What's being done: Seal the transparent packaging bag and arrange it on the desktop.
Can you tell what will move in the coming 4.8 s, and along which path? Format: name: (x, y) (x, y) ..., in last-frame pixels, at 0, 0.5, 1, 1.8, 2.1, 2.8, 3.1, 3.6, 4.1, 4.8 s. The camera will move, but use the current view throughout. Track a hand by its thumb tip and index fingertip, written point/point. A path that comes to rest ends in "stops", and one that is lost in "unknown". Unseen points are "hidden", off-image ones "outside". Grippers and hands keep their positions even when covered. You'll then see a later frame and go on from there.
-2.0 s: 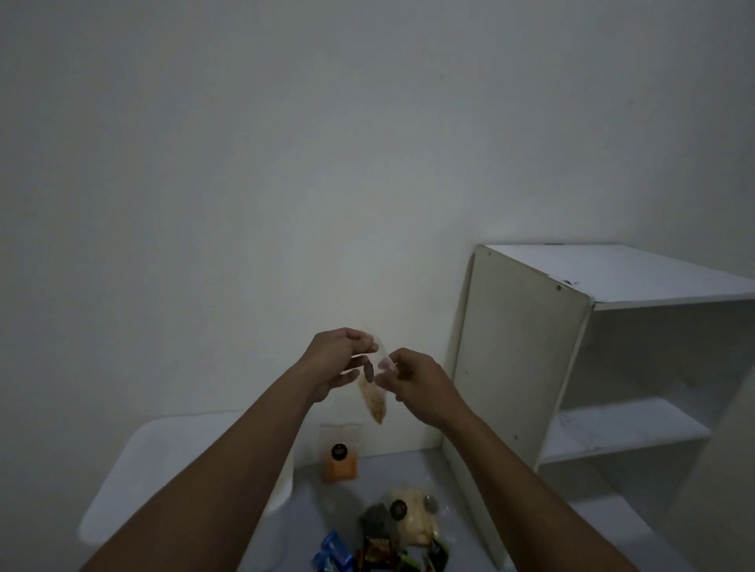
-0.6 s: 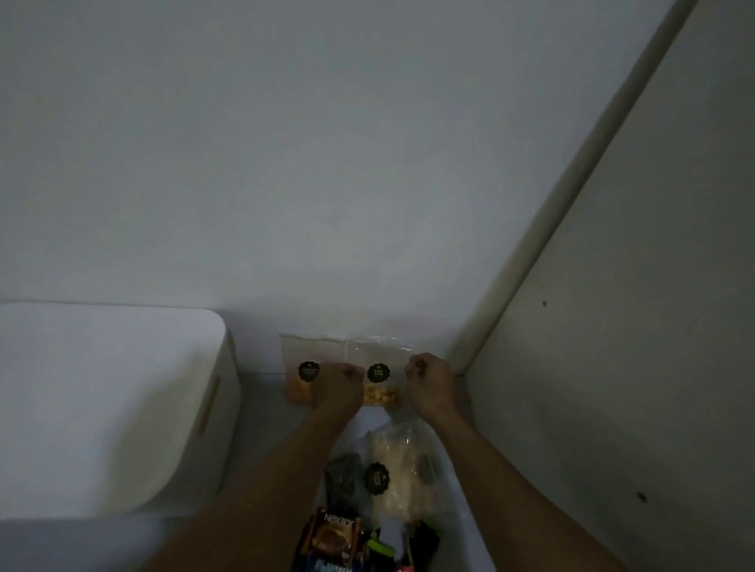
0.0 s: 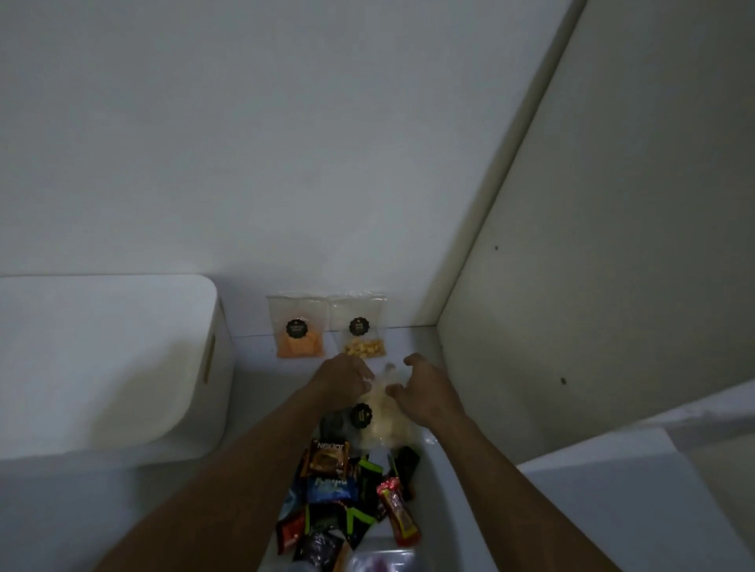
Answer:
clear bag of dark snacks: (342, 421) (355, 405) (325, 411) (296, 395) (267, 394) (311, 367) (288, 332) (333, 333) (335, 355) (290, 338)
left hand: (369, 385)/(371, 382) (335, 386)/(340, 392) (269, 334)/(277, 331) (244, 248)/(251, 235) (245, 214)/(245, 208) (257, 143)/(277, 141) (233, 130)/(249, 164) (215, 147)/(232, 168) (267, 144)/(291, 171) (271, 126)/(284, 142)
right hand: (390, 386)/(403, 358) (394, 420)/(403, 425) (354, 321)/(355, 335) (336, 259)/(336, 275) (342, 233)/(334, 236) (375, 172)/(365, 191) (351, 170)/(353, 186) (391, 159)/(384, 179) (370, 163)/(368, 185) (361, 154)/(360, 164)

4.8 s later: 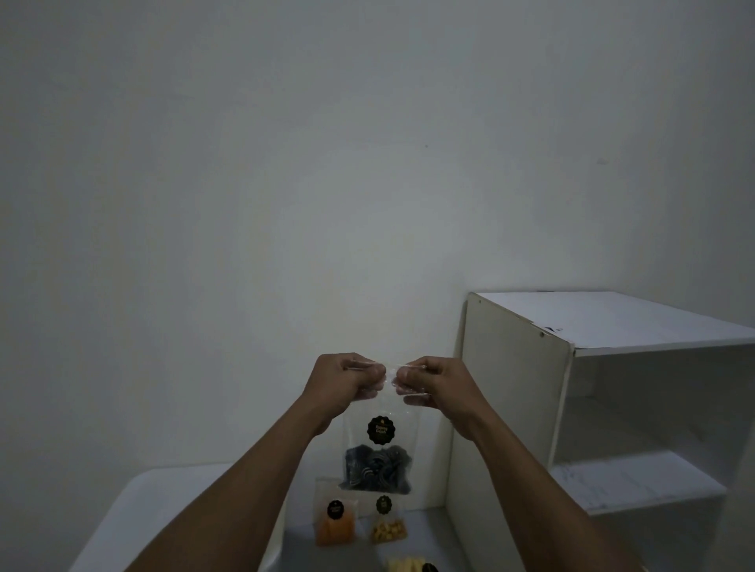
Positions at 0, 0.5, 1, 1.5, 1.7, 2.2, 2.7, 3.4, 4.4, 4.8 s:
clear bag of dark snacks: (381, 430) (387, 431) (382, 426) (389, 434) (387, 434) (393, 432) (387, 445) (363, 432) (370, 452) (369, 487)
left hand: (382, 370)/(381, 373) (378, 367)/(377, 376) (373, 365)/(373, 374) (380, 368)/(380, 378) (383, 369)/(382, 380) (383, 364)/(372, 385) (379, 379)/(377, 393) (376, 386)/(380, 383) (368, 398)/(371, 396) (351, 465)/(347, 459)
right hand: (401, 374)/(399, 376) (420, 375)/(416, 382) (416, 374)/(418, 383) (406, 373)/(406, 382) (406, 382)/(406, 389) (401, 381)/(402, 385) (391, 394)/(394, 397) (389, 392)/(386, 399) (375, 440)/(382, 438) (392, 475)/(378, 474)

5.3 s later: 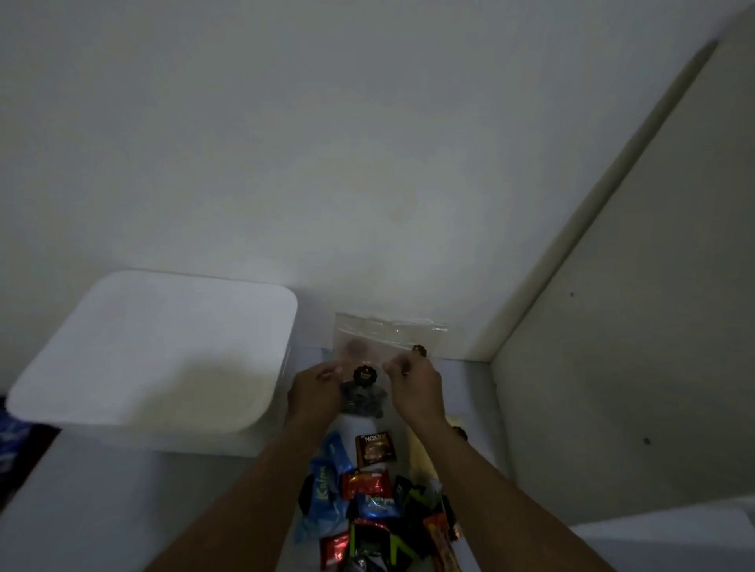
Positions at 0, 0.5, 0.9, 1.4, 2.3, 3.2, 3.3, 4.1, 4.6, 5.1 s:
clear bag of dark snacks: (365, 375) (356, 369) (357, 358) (359, 364) stops
clear bag of pale yellow snack sticks: (425, 454) (425, 454) (425, 454) (445, 446) (451, 427) (407, 441) (397, 454) (442, 462) (476, 448) (486, 433)
left hand: (339, 366)/(348, 364) (333, 362)/(337, 356) (342, 374)/(335, 360) (445, 423)/(433, 403) (423, 424)/(435, 408) (379, 278)/(383, 287) (384, 273)/(388, 281) (445, 212)/(444, 213) (462, 216)/(455, 217) (459, 193)/(449, 193)
right hand: (394, 365)/(391, 372) (390, 360)/(386, 354) (405, 374)/(409, 356) (464, 465)/(469, 464) (482, 430)/(497, 397) (489, 297)/(485, 284) (493, 270)/(492, 257) (559, 258)/(539, 263) (573, 269)/(563, 267) (616, 255)/(623, 270)

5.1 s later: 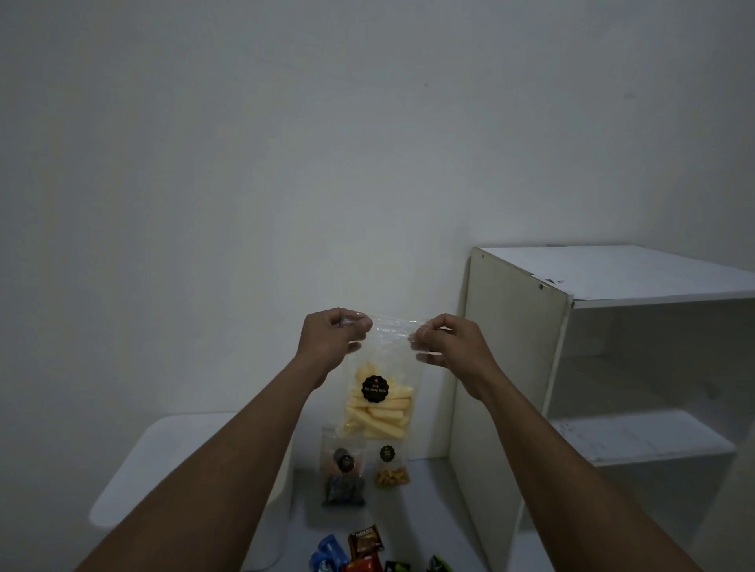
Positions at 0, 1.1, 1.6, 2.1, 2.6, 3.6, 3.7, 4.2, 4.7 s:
clear bag of pale yellow snack sticks: (379, 382) (386, 381) (389, 380) (394, 389) (392, 386) (376, 385) (372, 382) (375, 389) (381, 392)
left hand: (368, 322)/(366, 323) (378, 325)/(374, 325) (364, 330)/(365, 333) (384, 334)/(383, 337) (381, 325)/(383, 333) (384, 336)/(384, 339) (386, 336)/(386, 340) (374, 347)/(380, 347) (371, 335)/(371, 337)
right hand: (421, 334)/(422, 337) (410, 330)/(409, 333) (412, 328)/(412, 332) (411, 335)/(409, 338) (415, 332)/(413, 337) (394, 338)/(398, 349) (400, 341)/(399, 354) (386, 353)/(391, 363) (406, 344)/(407, 350)

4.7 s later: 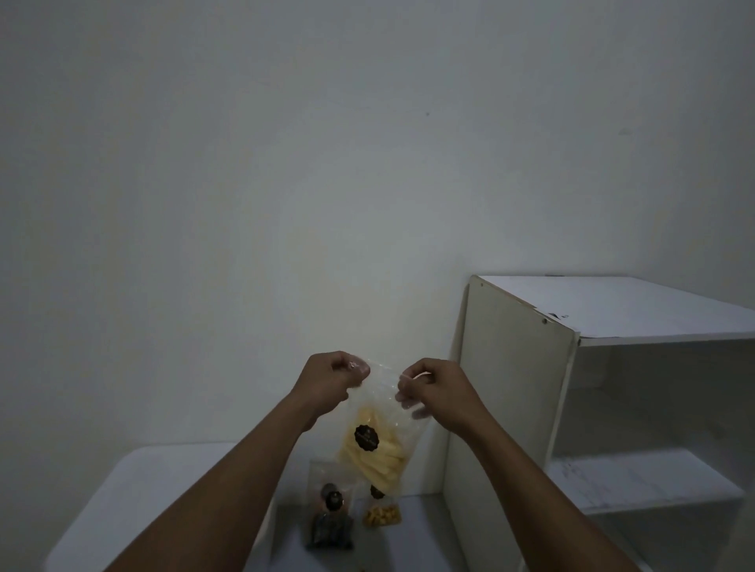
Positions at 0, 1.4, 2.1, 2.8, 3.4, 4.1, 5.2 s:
clear bag of pale yellow snack sticks: (376, 430) (359, 385) (340, 368) (338, 368) (337, 367) (339, 362) (341, 374)
left hand: (367, 368)/(367, 370) (351, 325)/(351, 326) (333, 309)/(334, 314) (329, 313)/(329, 313) (328, 307)/(325, 312) (319, 302)/(324, 306) (344, 313)/(342, 316)
right hand: (403, 379)/(404, 385) (400, 337)/(400, 340) (388, 322)/(385, 328) (377, 319)/(374, 327) (369, 315)/(368, 322) (367, 309)/(369, 316) (361, 313)/(365, 321)

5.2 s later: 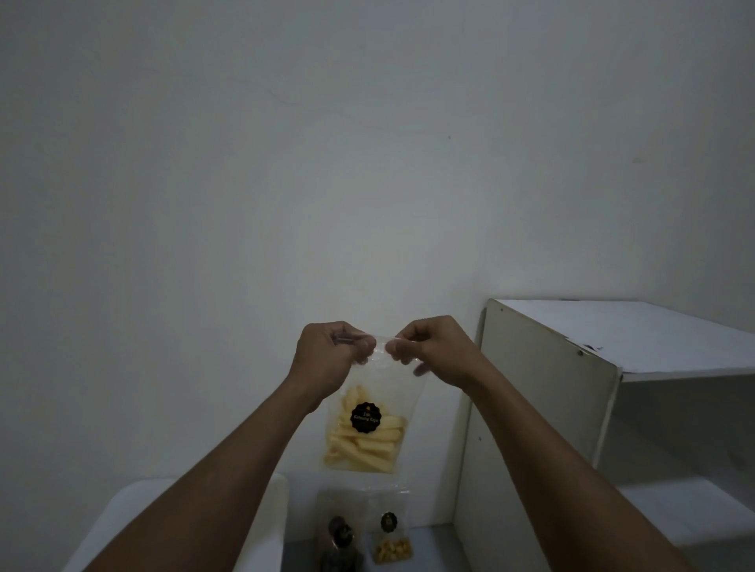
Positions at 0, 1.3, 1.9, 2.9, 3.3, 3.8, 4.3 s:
clear bag of pale yellow snack sticks: (370, 409) (388, 404) (395, 409) (367, 449) (387, 465) (409, 521) (407, 544)
left hand: (372, 343)/(370, 347) (368, 334)/(375, 339) (384, 344)/(384, 355) (383, 387)/(390, 390) (368, 411)/(365, 410) (386, 512)/(388, 509) (380, 551)/(378, 547)
right hand: (390, 344)/(394, 351) (417, 347)/(415, 353) (406, 356)/(404, 360) (412, 390)/(408, 408) (419, 450)/(407, 454) (425, 499)/(429, 503) (433, 534)/(432, 527)

